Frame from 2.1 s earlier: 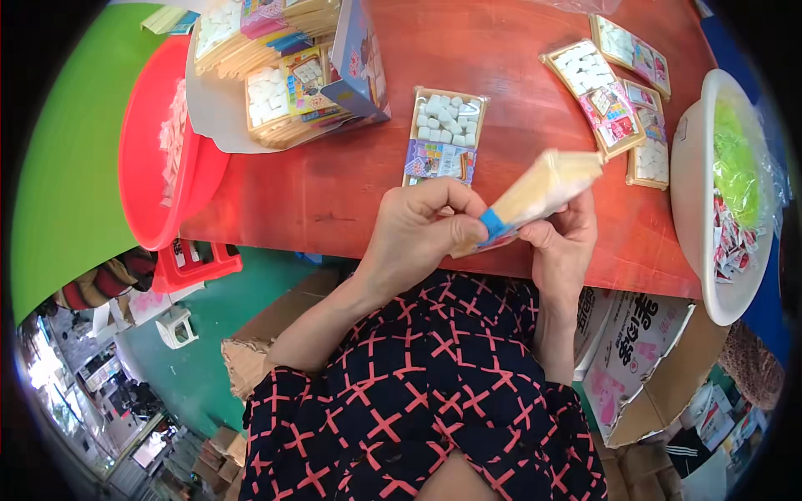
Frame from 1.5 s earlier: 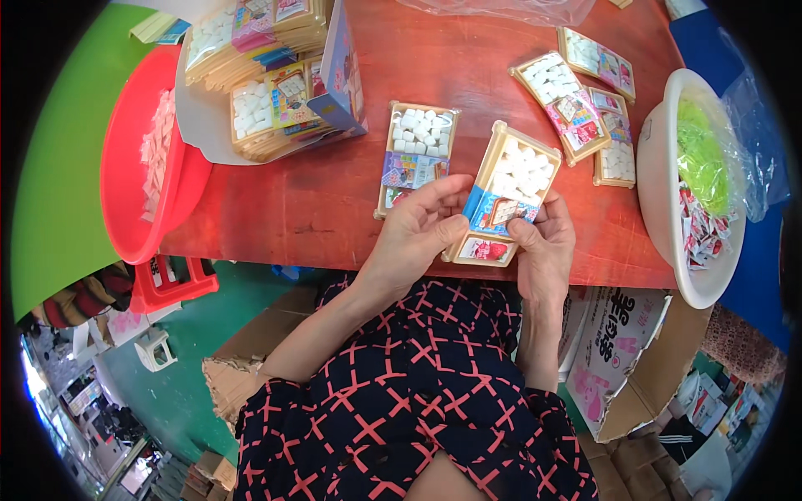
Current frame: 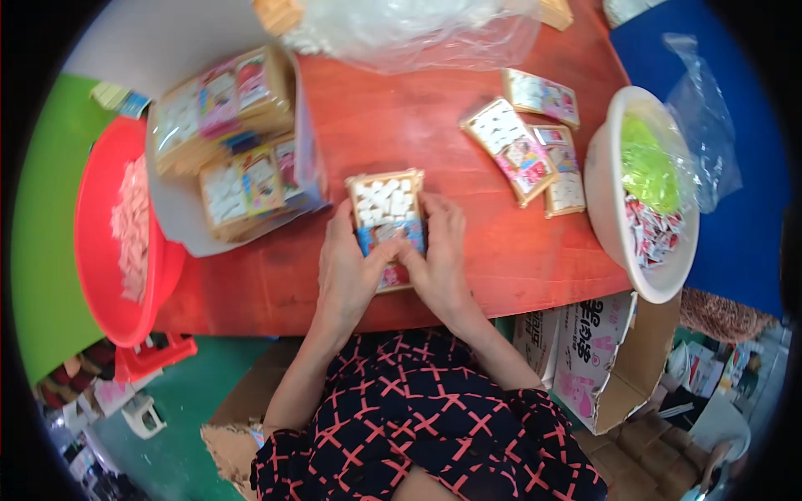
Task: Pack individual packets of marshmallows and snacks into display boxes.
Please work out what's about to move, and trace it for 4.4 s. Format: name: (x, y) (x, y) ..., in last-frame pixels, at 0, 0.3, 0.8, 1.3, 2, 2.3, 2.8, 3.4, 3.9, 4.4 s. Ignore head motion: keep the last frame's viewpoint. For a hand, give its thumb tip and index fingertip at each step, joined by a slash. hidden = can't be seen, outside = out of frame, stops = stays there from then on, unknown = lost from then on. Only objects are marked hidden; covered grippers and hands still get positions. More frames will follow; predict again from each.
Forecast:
marshmallow packet with blue band: (388, 228) (406, 217) hidden hidden hidden hidden hidden hidden hidden hidden
marshmallow packet with pink band: (511, 148) (506, 138) (420, 212) (438, 185) (424, 150) (442, 139) (433, 151) (404, 175) hidden hidden
marshmallow packet with purple band: (560, 169) (560, 169) (560, 169) (549, 160) (477, 152) (477, 152) (477, 152) hidden hidden hidden
marshmallow packet with pink band: (541, 96) (541, 96) (541, 96) (541, 96) (545, 148) (540, 157) (476, 140) (460, 191) (456, 214) (462, 255)
left hand: (395, 234)/(367, 199) (404, 234)/(369, 207) (400, 210)/(384, 196) (440, 177)/(437, 167) (414, 124)/(427, 128) (439, 114)/(443, 115) (428, 131)/(442, 131) (416, 184)/(412, 158) (445, 255)/(424, 166) (460, 278)/(419, 188)
right hand: (405, 239)/(428, 193) (498, 161)/(530, 124) (427, 212)/(456, 169) (518, 175)/(556, 153) (521, 152)/(542, 118) (523, 144)/(572, 124) (471, 138)/(473, 119) (488, 172)/(474, 162) (435, 277)/(474, 154) (428, 279)/(440, 211)

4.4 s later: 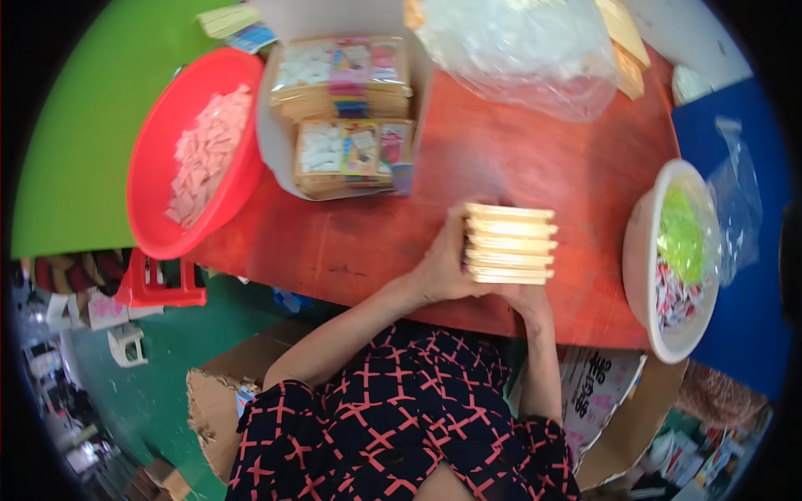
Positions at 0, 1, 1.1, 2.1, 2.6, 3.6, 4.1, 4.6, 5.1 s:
marshmallow packet with pink band: (509, 269) (385, 121) (348, 126) (424, 159) (443, 170) (436, 165) (433, 162) (437, 179) (437, 179)
blue cardboard display box with white lid: (345, 119) (368, 108) (361, 109) (433, 147) (438, 139) (418, 145) (439, 134) (437, 135) (446, 138)
left hand: (504, 288)/(487, 202) (456, 194)/(435, 154) (446, 196)/(434, 164) (486, 265)/(483, 241) (433, 222)/(433, 164) (427, 128)/(395, 79) (408, 118)/(400, 48) (410, 110)/(409, 55) (395, 106)/(362, 46)
right hand: (472, 285)/(497, 229) (383, 143)/(400, 114) (335, 154)/(356, 123) (409, 190)/(427, 146) (445, 171)/(466, 145) (496, 192)/(469, 146) (458, 222)/(476, 96) (463, 141)/(473, 97) (520, 120)/(548, 73)

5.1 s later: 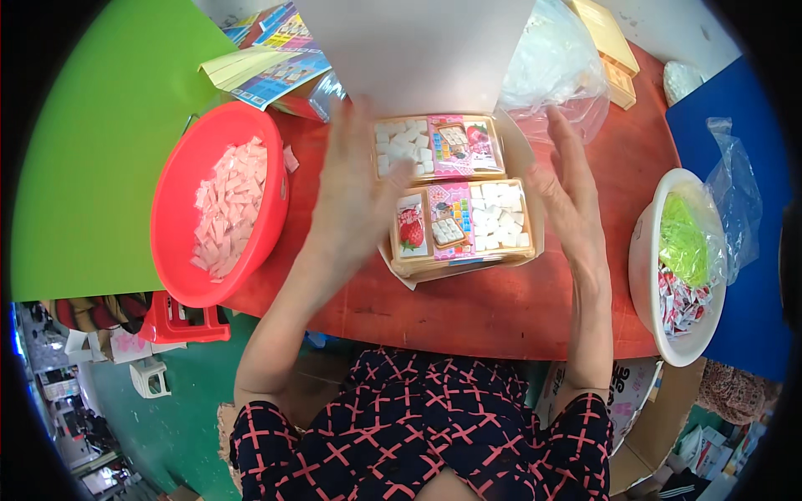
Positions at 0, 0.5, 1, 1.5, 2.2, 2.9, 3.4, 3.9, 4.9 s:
blue cardboard display box with white lid: (454, 190) (447, 194) (447, 197) (442, 199) (435, 200) (430, 195) (425, 195) stops
left hand: (405, 164)/(369, 106) (399, 148)/(384, 115) (396, 147)/(385, 112) (393, 142)/(392, 108) (343, 160)/(367, 140) (353, 150)/(353, 141) (354, 164)/(331, 174) (349, 190)/(336, 179) (357, 234)/(343, 227)
right hand: (520, 168)/(543, 113) (480, 168)/(499, 120) (452, 178)/(475, 116) (411, 243)/(411, 151) (395, 245)/(397, 161) (392, 236)/(395, 160) (387, 227)/(393, 156) stops

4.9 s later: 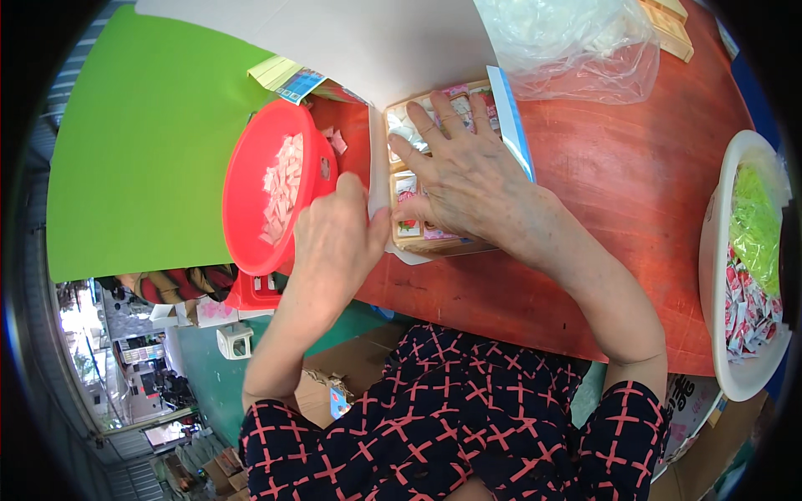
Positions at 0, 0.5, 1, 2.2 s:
left hand: (376, 208)/(358, 203) (390, 235)/(386, 208) (405, 247)/(396, 208) (447, 168)/(410, 107)
right hand: (405, 203)/(401, 131) (400, 198)/(398, 127) (409, 218)/(398, 147) (424, 226)/(416, 114)

